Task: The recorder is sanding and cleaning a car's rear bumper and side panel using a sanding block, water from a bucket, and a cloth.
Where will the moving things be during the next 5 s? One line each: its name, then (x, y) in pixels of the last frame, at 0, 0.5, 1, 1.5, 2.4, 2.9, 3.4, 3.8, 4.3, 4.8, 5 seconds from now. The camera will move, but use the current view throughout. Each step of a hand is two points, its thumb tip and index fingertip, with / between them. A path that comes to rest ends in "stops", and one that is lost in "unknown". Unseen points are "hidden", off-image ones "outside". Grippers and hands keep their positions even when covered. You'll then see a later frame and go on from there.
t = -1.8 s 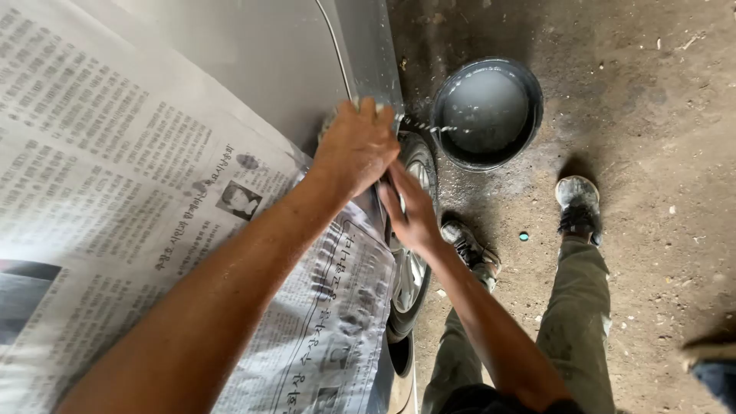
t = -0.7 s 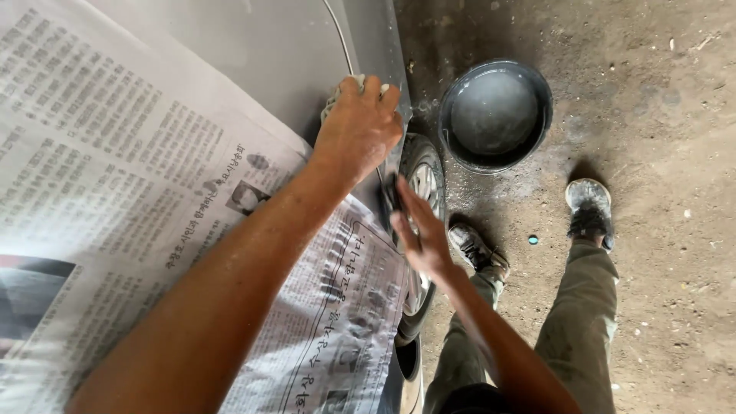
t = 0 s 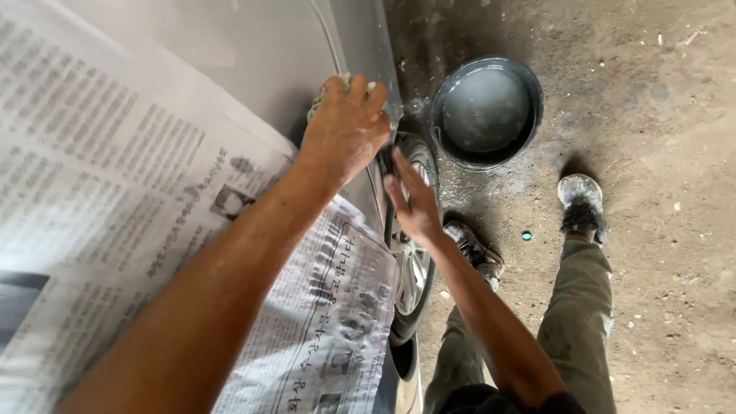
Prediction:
dark sanding block: (388, 163) (388, 165) (447, 141) (530, 222) (608, 274) (668, 225) (595, 156) (451, 179) (383, 164) (393, 180) (386, 128)
crumpled off-white cloth: (340, 94) (340, 95) (366, 85) (527, 182) (606, 229) (613, 187) (528, 134) (399, 109) (366, 72) (349, 60) (333, 97)
left hand: (366, 135)/(365, 126) (362, 137)/(358, 131) (409, 125)/(391, 92) (381, 161)/(376, 118) (403, 174)/(396, 133) (606, 189)/(596, 157) (599, 166)/(574, 150) (448, 178)/(450, 182) (377, 167)/(398, 189) (387, 180)/(401, 204) (378, 119)/(388, 149)
right hand: (390, 179)/(397, 152) (391, 183)/(394, 153) (429, 157)/(450, 115) (541, 213)/(522, 160) (621, 265)/(613, 203) (710, 198)/(616, 175) (567, 140)/(510, 123) (442, 89)/(386, 123) (358, 16)/(381, 83) (355, 15)/(365, 86) (344, 52)/(339, 123)

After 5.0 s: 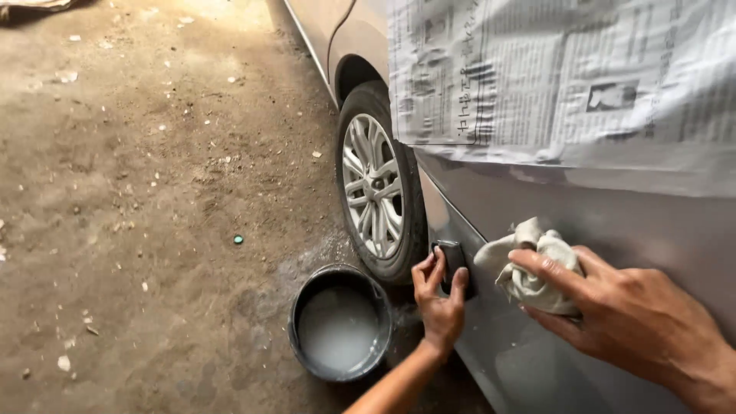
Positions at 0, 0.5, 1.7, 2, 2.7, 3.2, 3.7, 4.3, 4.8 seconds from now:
dark sanding block: (453, 267) (434, 212) (457, 265) (434, 240) (446, 257) (418, 197) (431, 238) (431, 236) (446, 251)
crumpled off-white cloth: (532, 267) (496, 256) (474, 241) (464, 236) (468, 240) (471, 244) (483, 242) (490, 234) (488, 237)
left hand: (464, 272)/(442, 249) (443, 212)/(422, 196) (468, 267)/(441, 249) (446, 240)/(423, 229) (452, 246)/(429, 241) (429, 202)/(414, 205) (444, 238)/(426, 241) stops
right hand: (538, 313)/(515, 246) (508, 300)/(474, 248) (491, 275)/(459, 241) (480, 265)/(461, 240) (481, 272)/(463, 245) (483, 273)/(459, 245) (488, 266)/(468, 249) (484, 253)/(478, 241) (483, 248)/(474, 239)

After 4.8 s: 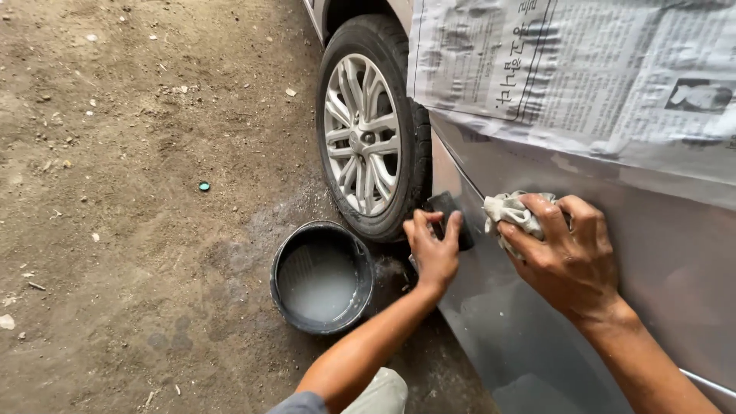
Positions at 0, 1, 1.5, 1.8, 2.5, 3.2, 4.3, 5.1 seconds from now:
dark sanding block: (450, 221) (428, 190) (436, 203) (430, 194) (433, 207) (439, 207) (440, 210) (320, 260)
left hand: (452, 206)/(434, 210) (438, 190)/(409, 185) (451, 203)/(421, 193) (446, 193)/(420, 187) (430, 197)/(407, 195) (456, 207)/(426, 194) (449, 209)/(419, 196) (334, 270)/(315, 256)

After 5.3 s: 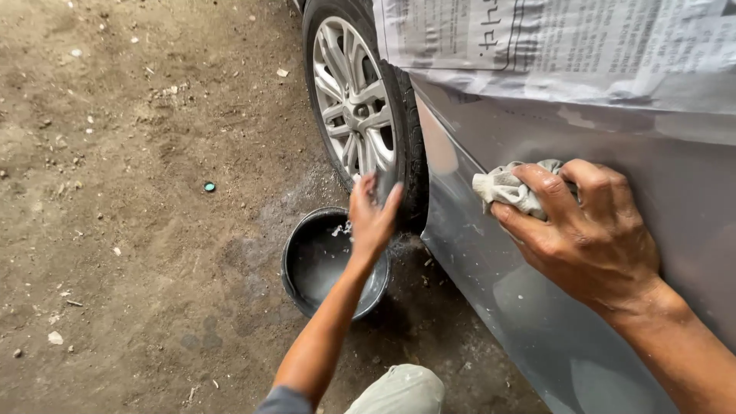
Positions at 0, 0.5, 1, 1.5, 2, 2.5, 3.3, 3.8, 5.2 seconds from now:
dark sanding block: (384, 193) (457, 197) (409, 130) (433, 182) (436, 189) (420, 167) (436, 166) (454, 175) (439, 172)
left hand: (400, 187)/(375, 174) (455, 179)/(427, 165) (428, 145)/(406, 134) (443, 184)/(417, 172) (441, 185)/(417, 174) (424, 161)/(405, 159) (446, 178)/(427, 153) (455, 202)/(441, 159) (443, 196)/(421, 158)

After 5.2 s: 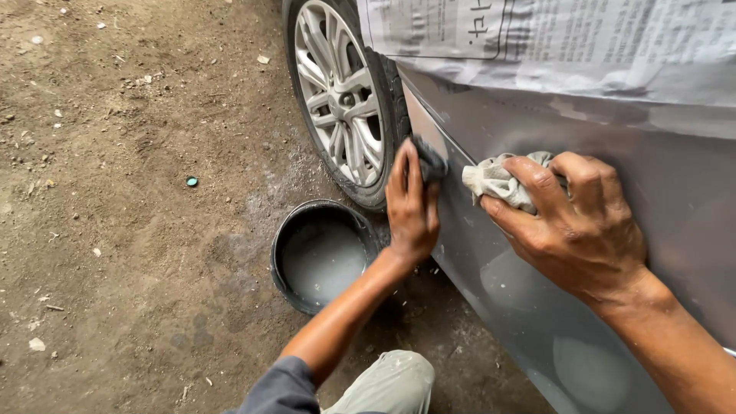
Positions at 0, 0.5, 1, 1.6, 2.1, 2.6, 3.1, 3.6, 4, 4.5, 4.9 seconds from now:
dark sanding block: (428, 160) (425, 160) (435, 196) (438, 187) (443, 195) (427, 177) (410, 162) (401, 156) (438, 193) (429, 181) (435, 168)
left hand: (432, 184)/(410, 146) (431, 176)/(408, 142) (440, 216)/(420, 183) (445, 212)/(425, 176) (450, 220)/(432, 182) (434, 193)/(407, 159) (410, 154)/(385, 156) (403, 148)/(389, 152) (444, 187)/(416, 183) (434, 172)/(408, 168) (439, 159)/(410, 154)

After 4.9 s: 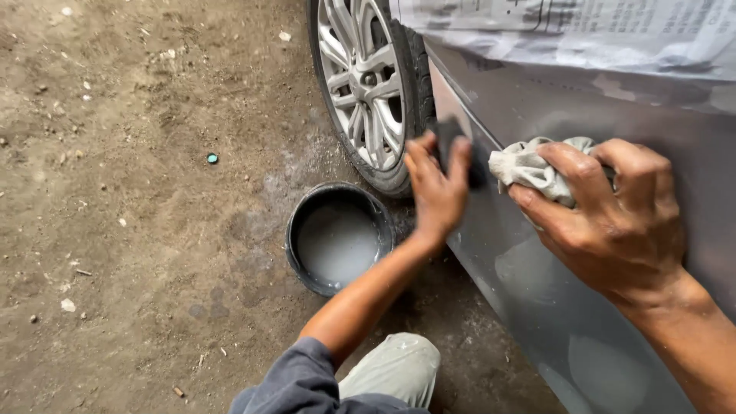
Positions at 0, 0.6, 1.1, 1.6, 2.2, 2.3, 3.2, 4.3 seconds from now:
dark sanding block: (459, 153) (466, 174) (454, 170) (423, 138) (424, 141) (475, 190) (461, 176) (424, 99)
crumpled off-white cloth: (538, 169) (551, 161) (545, 160) (540, 163) (542, 160) (541, 162) (554, 161) (549, 161)
left hand: (463, 143)/(433, 138) (474, 166)/(443, 156) (461, 162)/(428, 154) (423, 128)/(409, 133) (426, 129)/(407, 137) (480, 180)/(446, 175) (480, 182)/(453, 167) (433, 100)/(413, 101)
right hand: (527, 188)/(520, 186) (532, 181)/(521, 178) (526, 178)/(521, 174) (521, 183)/(518, 178) (525, 182)/(523, 178) (527, 181)/(523, 176) (538, 182)/(539, 168) (531, 187)/(536, 178)

